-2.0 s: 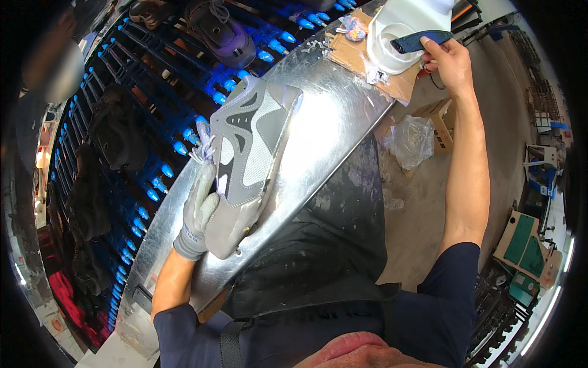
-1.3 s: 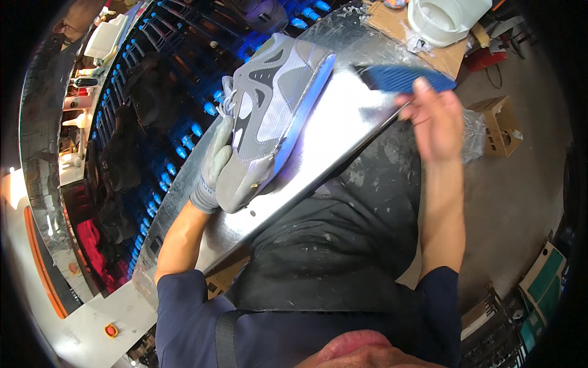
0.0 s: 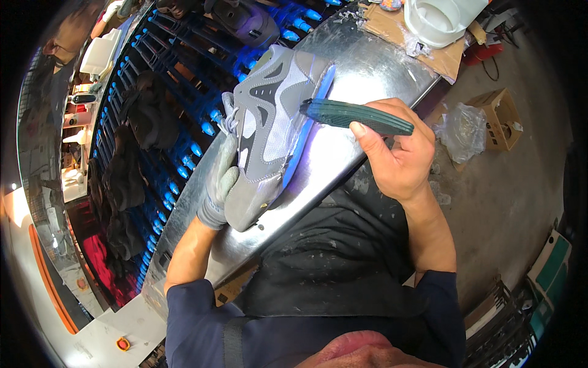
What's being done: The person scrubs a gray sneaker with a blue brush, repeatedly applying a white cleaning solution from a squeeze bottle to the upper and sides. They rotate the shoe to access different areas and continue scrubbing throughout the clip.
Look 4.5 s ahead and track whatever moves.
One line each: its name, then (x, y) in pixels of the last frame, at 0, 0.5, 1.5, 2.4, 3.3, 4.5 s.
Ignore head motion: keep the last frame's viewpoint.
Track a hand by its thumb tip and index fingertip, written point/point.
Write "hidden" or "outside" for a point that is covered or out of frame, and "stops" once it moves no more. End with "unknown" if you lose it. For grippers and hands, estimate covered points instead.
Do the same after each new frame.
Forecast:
blue brush: (356, 116) (356, 84) (375, 99) (365, 124) (379, 147) (366, 119)
gray sneaker: (274, 133) (274, 136) (269, 153) (273, 152) (295, 115) (296, 110)
left hand: (231, 143)/(265, 130) (237, 162)/(252, 134) (233, 193)/(237, 169) (240, 193)/(245, 165) (287, 168)/(280, 127) (287, 161)/(275, 122)
right hand: (355, 125)/(361, 110) (355, 92)/(359, 84) (379, 109)/(372, 103) (366, 131)/(366, 114) (382, 155)/(377, 148) (373, 136)/(370, 124)

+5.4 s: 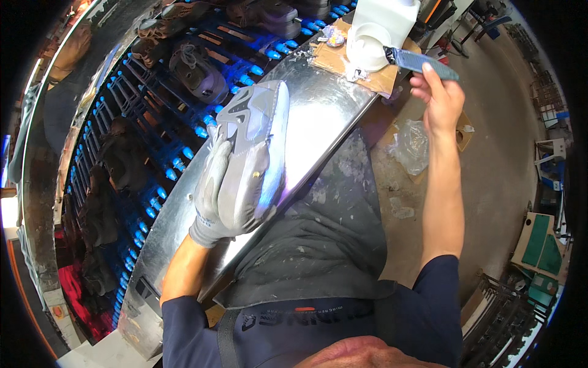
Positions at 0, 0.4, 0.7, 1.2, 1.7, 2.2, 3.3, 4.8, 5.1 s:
blue brush: (421, 63) (381, 42) (401, 41) (371, 91) (345, 121) (343, 138) (399, 112) (398, 40) (386, 39)
gray sneaker: (252, 152) (252, 133) (255, 132) (260, 130) (262, 126) (266, 118) (311, 76) (291, 87) (287, 105)
left hand: (270, 196)/(245, 149) (275, 178)/(268, 142) (268, 167)/(271, 139) (257, 178)/(244, 125) (257, 177)/(251, 124) (259, 175)/(259, 112) (298, 120)/(311, 42) (243, 98)/(264, 64) (256, 119)/(271, 89)
right hand: (426, 64)/(419, 65) (383, 43)/(389, 39) (403, 39)/(402, 44) (383, 93)/(373, 92) (352, 129)/(345, 125) (348, 147)/(346, 133) (394, 123)/(409, 96) (397, 40)/(399, 39) (385, 41)/(392, 41)

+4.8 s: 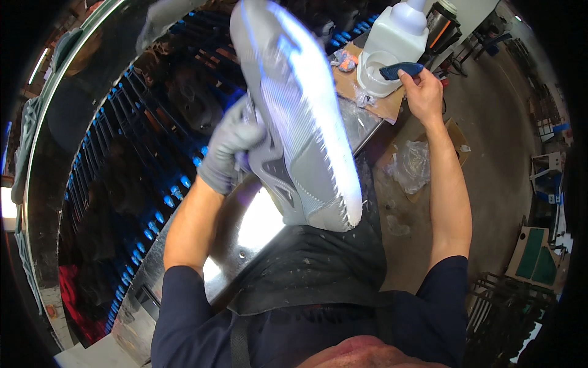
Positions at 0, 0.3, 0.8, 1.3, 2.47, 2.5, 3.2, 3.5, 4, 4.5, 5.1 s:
blue brush: (401, 71) (388, 69) (399, 75) (379, 112) (365, 160) (364, 159) (370, 142) (360, 154) (353, 166) (340, 184) (348, 189)
gray sneaker: (296, 124) (290, 139) (277, 153) (279, 161) (282, 163) (282, 162) (284, 157) (287, 158) (292, 156) (294, 153) (295, 148)
left hand: (250, 135)/(270, 97) (261, 154)/(275, 121) (252, 157)/(267, 130) (242, 175)/(264, 147) (247, 169)/(269, 148) (247, 169)/(269, 146) (264, 157)/(280, 128) (271, 153)/(286, 128) (272, 152)/(287, 125) (276, 147)/(288, 125) (277, 141)/(293, 119)
right hand: (400, 71)/(401, 70) (388, 72)/(394, 72) (409, 73)/(407, 81) (391, 116)/(380, 112) (366, 168)/(368, 149) (365, 170)/(366, 149) (369, 152)/(374, 141) (362, 163)/(365, 150) (355, 174)/(359, 159) (356, 192)/(345, 172) (367, 193)/(352, 178)

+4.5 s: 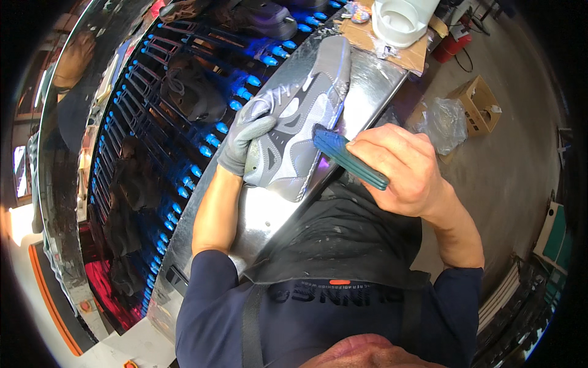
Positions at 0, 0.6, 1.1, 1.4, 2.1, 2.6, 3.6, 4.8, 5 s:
blue brush: (349, 159) (360, 164) (373, 124) (396, 137) (392, 145) (414, 147) (415, 123) (393, 114) (401, 103)
gray sneaker: (300, 124) (300, 119) (292, 101) (300, 100) (300, 100) (301, 98) (284, 69) (281, 60) (278, 57)
left hand: (276, 121)/(291, 93) (276, 114)/(294, 87) (251, 79)/(290, 56) (256, 79)/(272, 58) (262, 77)/(272, 57) (258, 63)/(269, 47) (222, 39)/(249, 23) (255, 64)/(257, 30) (256, 84)/(250, 62)
right hand: (371, 166)/(354, 145) (384, 167)/(363, 151) (373, 137)/(376, 118) (396, 142)/(400, 123) (393, 149)/(394, 128) (413, 158)/(414, 133) (423, 130)/(416, 96) (411, 117)/(405, 110) (416, 107)/(404, 89)

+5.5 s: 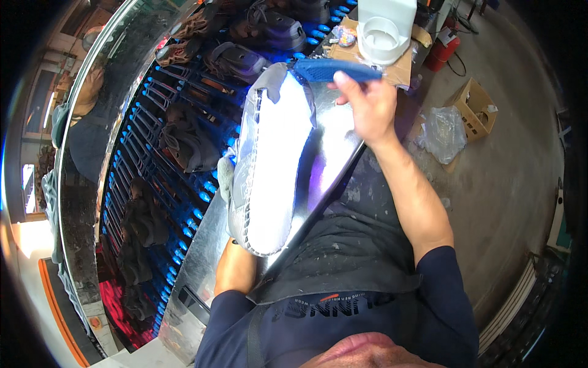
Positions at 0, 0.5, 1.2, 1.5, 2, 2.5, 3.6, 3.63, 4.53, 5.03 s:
blue brush: (334, 71) (315, 167) (334, 115) (335, 116) (333, 115) (338, 112) (420, 38) (420, 34) (403, 31) (372, 110)
gray sneaker: (273, 158) (252, 165) hidden hidden hidden hidden hidden hidden hidden hidden
gray sneaker: (188, 140) (188, 140) (188, 140) (188, 140) (188, 140) (235, 93) (272, 103) (275, 88) (290, 158) (289, 154)
left hand: (236, 154)/(263, 136) (215, 161)/(243, 137) (146, 171)/(146, 164) (148, 169)/(146, 166) (215, 76)/(217, 81) (226, 94)/(226, 87) (290, 110)/(261, 62) (292, 106)/(257, 56) (273, 174)/(270, 148) (258, 169)/(266, 150)
right hand: (334, 82)/(333, 77) (326, 176)/(319, 164) (342, 114)/(339, 117) (345, 115)/(342, 117) (342, 114)/(338, 119) (352, 103)/(344, 108) (420, 40)/(419, 40) (417, 37)/(417, 37) (410, 31)/(409, 34) (383, 109)/(373, 109)

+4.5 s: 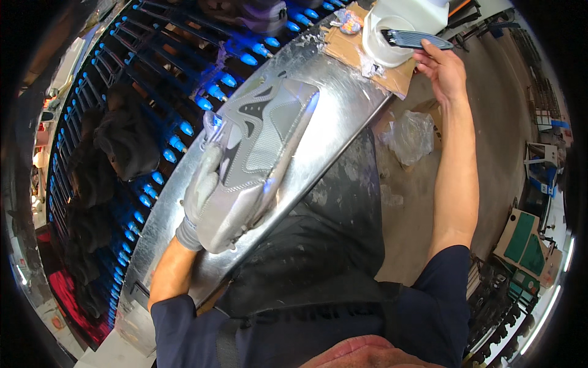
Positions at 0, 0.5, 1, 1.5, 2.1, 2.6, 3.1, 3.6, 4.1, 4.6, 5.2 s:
blue brush: (417, 40) (366, 121) (332, 172) (346, 148) (362, 112) (359, 124) (363, 87) (359, 130) (330, 149) (362, 146) (364, 159)
gray sneaker: (255, 158) (247, 147) (244, 146) (243, 151) (245, 150) (234, 151) (236, 166) (235, 165) (254, 130) (263, 125) (272, 121)
left hand: (233, 179)/(231, 140) (215, 168)/(224, 141) (206, 142)/(254, 139) (207, 145)/(244, 138) (217, 158)/(226, 143) (213, 176)/(211, 155) (203, 204)/(199, 174) (200, 198)/(199, 172) (257, 176)/(263, 145) (256, 178)/(260, 140) (258, 176)/(262, 136)
right hand: (426, 42)/(422, 45) (380, 125)/(368, 120) (333, 181)/(338, 166) (348, 158)/(350, 145) (366, 120)/(360, 113) (357, 133)/(353, 125) (370, 93)/(364, 94) (363, 136)/(362, 123) (351, 156)/(334, 149) (367, 159)/(361, 152) (369, 170)/(366, 155)

